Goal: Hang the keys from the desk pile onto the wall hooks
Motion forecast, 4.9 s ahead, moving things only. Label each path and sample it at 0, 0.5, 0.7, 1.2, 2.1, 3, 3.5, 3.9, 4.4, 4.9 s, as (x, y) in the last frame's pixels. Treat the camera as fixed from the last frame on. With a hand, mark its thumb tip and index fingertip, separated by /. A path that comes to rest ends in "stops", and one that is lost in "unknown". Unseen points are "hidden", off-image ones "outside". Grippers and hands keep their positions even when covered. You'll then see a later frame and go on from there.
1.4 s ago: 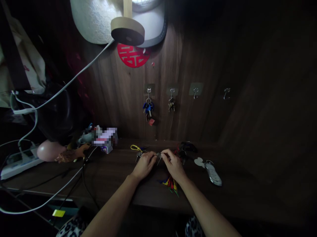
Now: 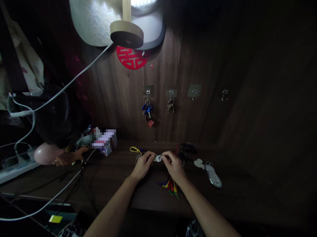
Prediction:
small silver key bunch: (158, 159) (166, 146) (170, 130) (171, 105) stops
silver keys on a ring: (138, 158) (138, 158) (138, 158) (138, 158) (138, 158) (138, 158) (139, 157) (151, 166) (154, 166) (153, 165)
left hand: (154, 155)/(156, 159) (150, 153)/(151, 153) (149, 153)/(151, 153) (149, 152)/(151, 152) (149, 153)/(151, 152) (131, 150)/(133, 149) (141, 156)/(141, 156) (149, 156)/(150, 157) (153, 156)/(153, 158) (152, 154)/(151, 156)
right hand: (163, 156)/(161, 158) (168, 143)/(167, 146) (172, 126)/(171, 129) (173, 100)/(174, 101) (173, 117)/(174, 116) (171, 154)/(168, 154) (170, 155)/(167, 155) (167, 158)/(162, 158) (156, 163)/(155, 161) (158, 162)/(154, 159)

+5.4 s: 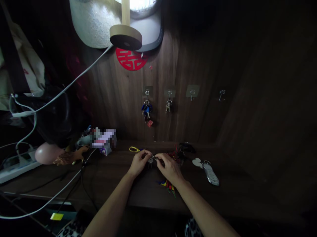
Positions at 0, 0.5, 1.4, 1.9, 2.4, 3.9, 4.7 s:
silver keys on a ring: (152, 161) (154, 163) (157, 162) (163, 156) (173, 119) (169, 106) (169, 106)
left hand: (152, 154)/(151, 156) (155, 157)/(155, 161) (152, 153)/(154, 156) (147, 153)/(149, 154) (148, 156)/(151, 156) (145, 153)/(147, 152) (134, 155)/(138, 146)
right hand: (159, 160)/(154, 158) (161, 155)/(159, 154) (159, 158)/(157, 160) (166, 148)/(166, 151) (175, 112)/(176, 114) (171, 125)/(171, 122) (187, 153)/(186, 151)

